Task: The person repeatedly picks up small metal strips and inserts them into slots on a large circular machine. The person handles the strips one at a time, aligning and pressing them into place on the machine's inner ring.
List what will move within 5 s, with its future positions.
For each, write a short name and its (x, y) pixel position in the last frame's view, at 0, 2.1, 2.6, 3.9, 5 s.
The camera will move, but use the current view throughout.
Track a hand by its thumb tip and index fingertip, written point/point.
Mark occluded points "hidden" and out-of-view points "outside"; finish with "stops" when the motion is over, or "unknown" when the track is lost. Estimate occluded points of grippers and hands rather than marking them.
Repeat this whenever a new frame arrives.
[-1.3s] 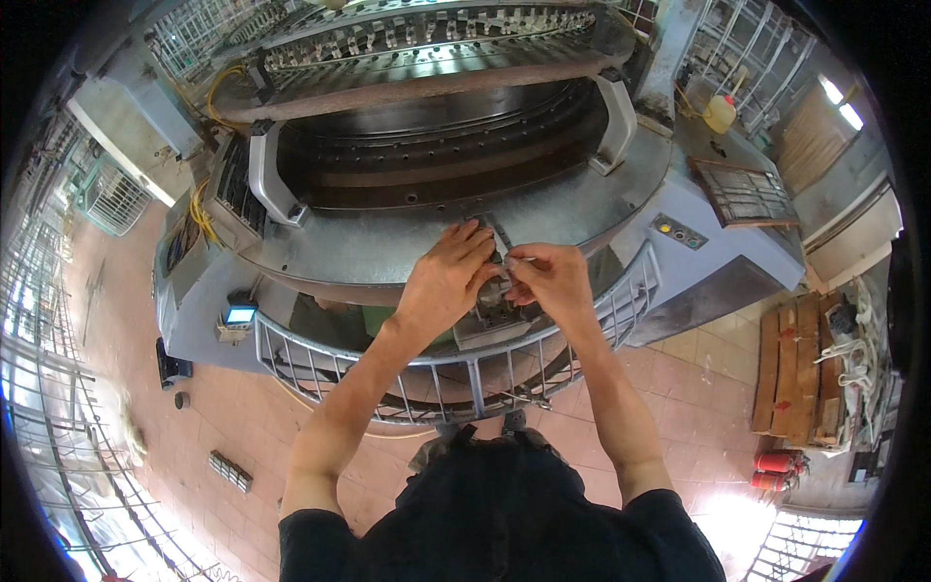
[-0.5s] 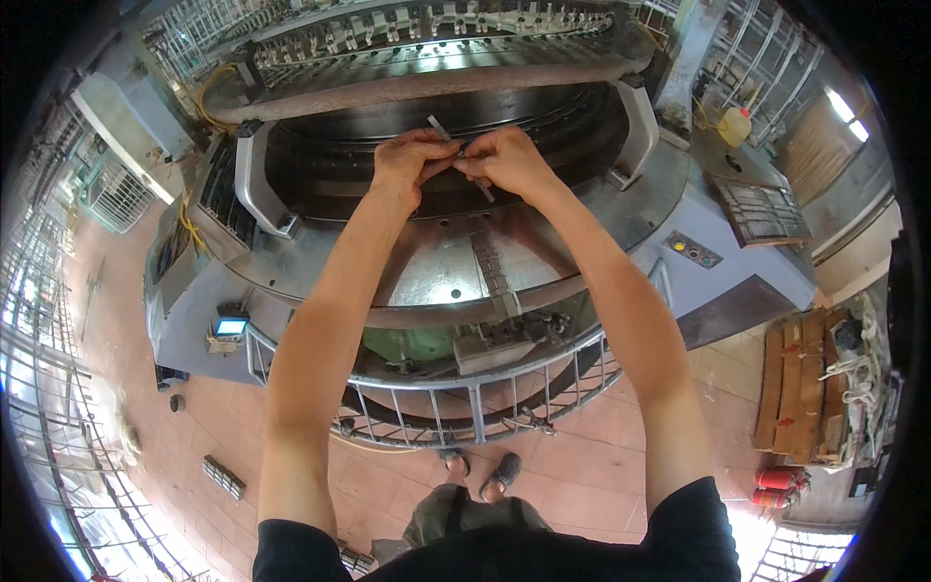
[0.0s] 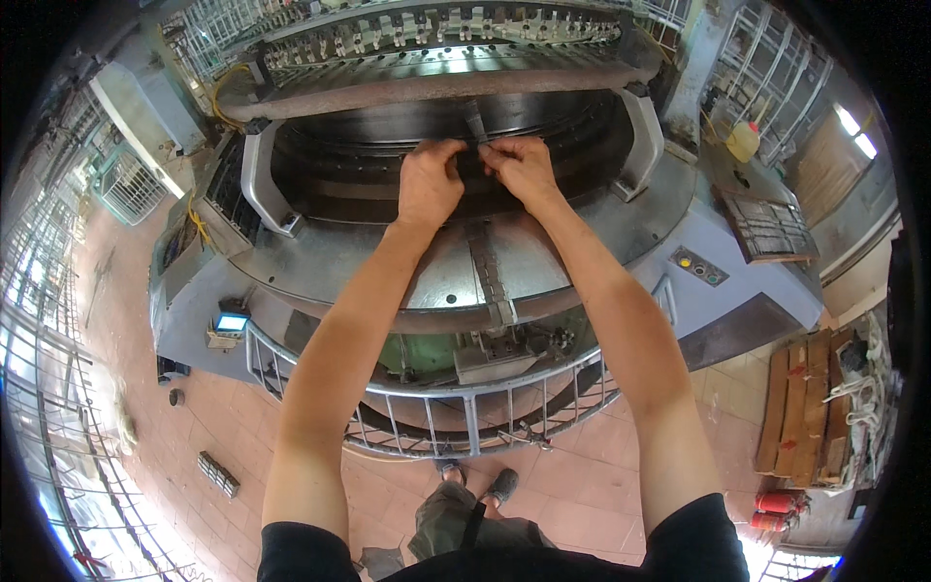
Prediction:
left hand: (447, 161)/(458, 148) (446, 169)/(461, 157) (447, 171)/(460, 161) (448, 172)/(462, 164) (446, 177)/(464, 167)

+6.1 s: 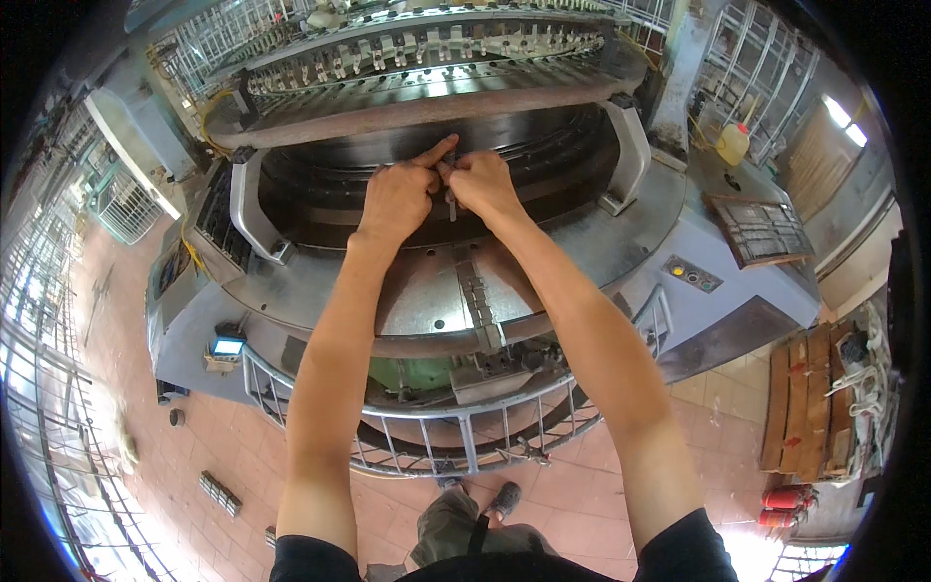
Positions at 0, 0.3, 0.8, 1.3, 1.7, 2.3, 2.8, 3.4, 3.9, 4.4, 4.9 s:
left hand: (417, 193)/(438, 185) (413, 193)/(431, 191) (413, 193)/(434, 184) (404, 194)/(417, 197) (409, 192)/(418, 197) (408, 191)/(421, 192) (410, 189)/(424, 189) (410, 189)/(425, 190) (414, 192)/(427, 192) (412, 187)/(441, 171) (418, 186)/(460, 149)
right hand: (448, 171)/(455, 192) (447, 173)/(461, 194) (464, 193)/(473, 202) (459, 184)/(466, 191) (457, 183)/(463, 191) (461, 190)/(466, 192) (461, 189)/(465, 193) (462, 188)/(465, 193) (462, 188)/(467, 194) (462, 199)/(470, 200) (466, 190)/(472, 190)

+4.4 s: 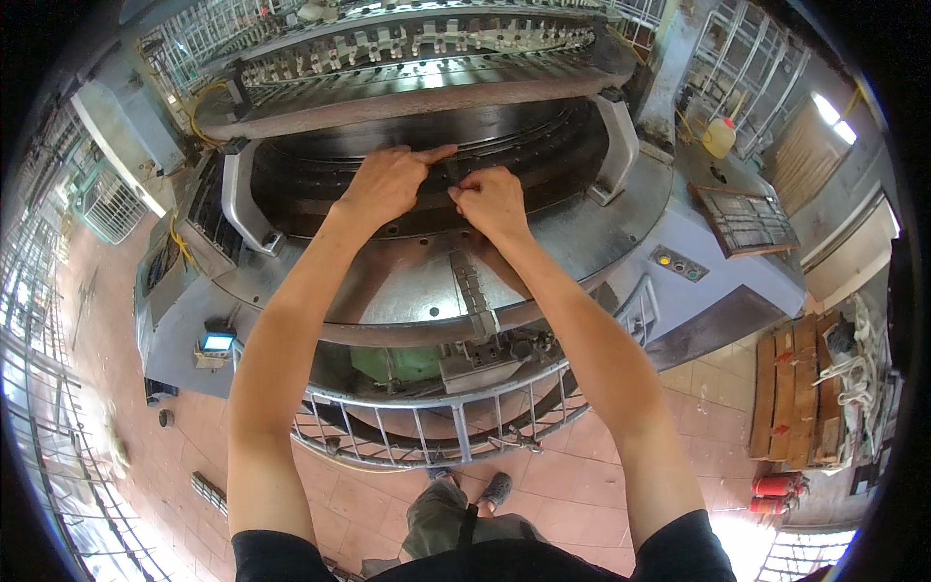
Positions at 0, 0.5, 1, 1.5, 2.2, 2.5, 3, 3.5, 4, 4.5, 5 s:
bundle of thin metal strips: (454, 176) (454, 171) (442, 135) (440, 129) (433, 128) hidden hidden hidden hidden hidden hidden
bundle of thin metal strips: (471, 290) (471, 290) (471, 290) (471, 290) (471, 290) (471, 290) (471, 290) (471, 290) (471, 290) (495, 269) (471, 212)
left hand: (403, 178)/(432, 162) (409, 177)/(452, 140) (402, 153)/(442, 106) (410, 163)/(437, 129) (414, 163)/(417, 164) (407, 157)/(411, 158) (405, 161)/(411, 160) (405, 163)/(409, 164) (431, 247)/(446, 231) (427, 246)/(431, 230) (444, 178)/(444, 174)
right hand: (452, 190)/(460, 190) (456, 181)/(462, 181) (438, 142)/(450, 138) (438, 131)/(470, 137) (433, 118)/(460, 139) (435, 116)/(427, 113) (441, 115)/(431, 113) (472, 127)/(468, 125) (490, 301)/(502, 299) (505, 291)/(514, 282) (489, 235)/(486, 224)

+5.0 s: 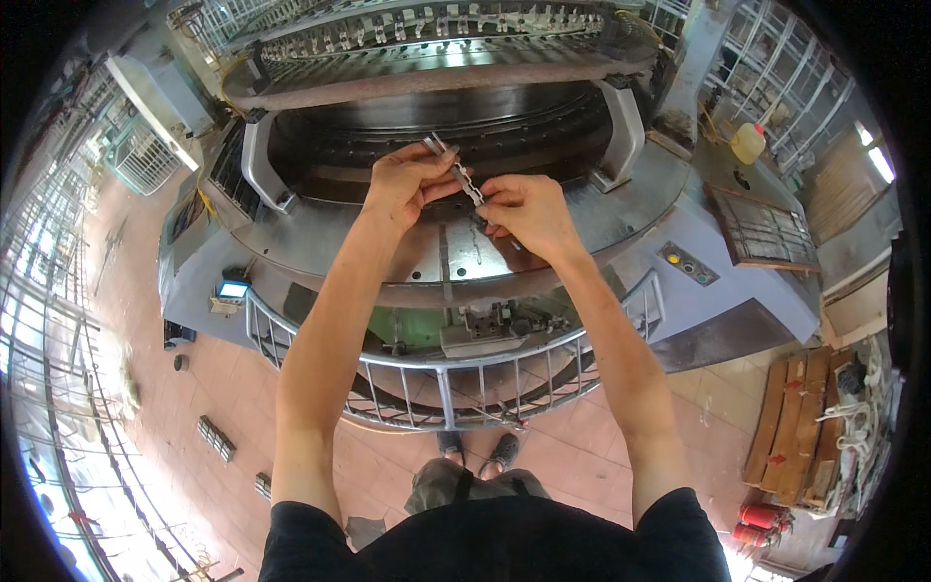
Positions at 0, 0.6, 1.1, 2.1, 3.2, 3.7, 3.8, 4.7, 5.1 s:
bundle of thin metal strips: (468, 186) (464, 154) (471, 145) (479, 128) stops
left hand: (446, 153)/(447, 149) (456, 135)/(455, 130) (467, 132)/(465, 126) (450, 147)/(464, 133) (453, 149)/(465, 138) (454, 151)/(464, 143) stops
right hand: (482, 209)/(482, 199) (481, 173)/(484, 158) (467, 151)/(473, 152) (479, 137)/(480, 144) stops

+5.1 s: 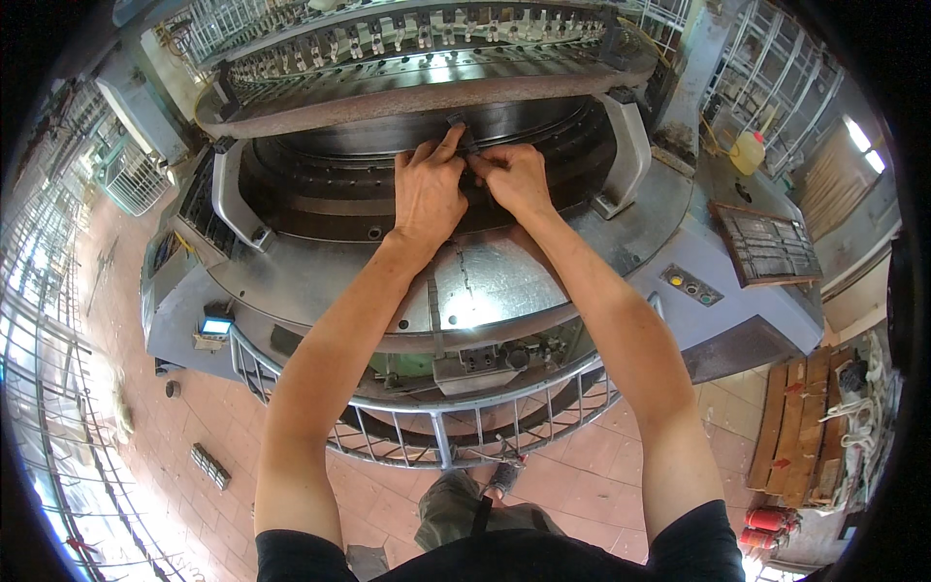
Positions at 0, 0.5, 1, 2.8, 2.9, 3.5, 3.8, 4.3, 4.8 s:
bundle of thin metal strips: (470, 148) (470, 148) (471, 148) (467, 169) (469, 173) (454, 133) (456, 124) hidden hidden
left hand: (444, 182)/(454, 173) (444, 182)/(454, 173) (441, 181)/(454, 171) (435, 177)/(434, 184) (436, 178)/(435, 185) (423, 153)/(442, 130) (425, 159)/(430, 163) (408, 156)/(413, 157) (408, 161)/(414, 158)
right hand: (471, 160)/(474, 165) (471, 161)/(475, 163) (471, 163)/(474, 165) (468, 181)/(472, 180) (469, 184)/(474, 184) (453, 133)/(459, 132) (451, 123)/(482, 132) (455, 113)/(447, 110) (451, 108)/(442, 106)

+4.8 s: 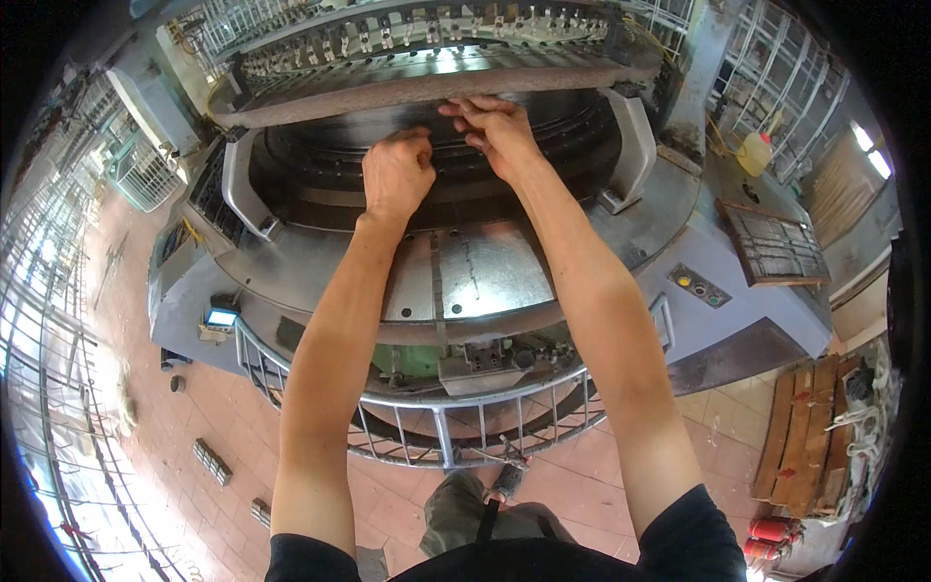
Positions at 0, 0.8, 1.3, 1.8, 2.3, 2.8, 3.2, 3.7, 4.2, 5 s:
bundle of thin metal strips: (436, 287) (436, 287) (436, 287) (436, 287) (436, 287) (436, 287) (436, 287) (436, 287) (458, 293) (467, 157)
air blow gun with hose: (511, 457) (511, 457) (511, 457) (511, 457) (578, 442) (530, 163) (620, 344) (566, 434) stops
left hand: (416, 156)/(422, 153) (423, 161)/(432, 162) (418, 189)/(442, 174) (431, 247)/(461, 231) (432, 301)/(474, 259) (443, 296)/(471, 261) (446, 294)/(470, 263) (444, 287)/(467, 261) (438, 256)/(448, 219) (461, 145)/(457, 135)
right hand: (459, 104)/(450, 102) (509, 149)/(509, 153) (558, 286)/(563, 292) (512, 464)/(525, 455) (554, 439)/(561, 422) (506, 170)/(534, 203) (595, 348)/(598, 349) (571, 405)/(590, 391) (458, 310)/(479, 308) (469, 170)/(475, 164)

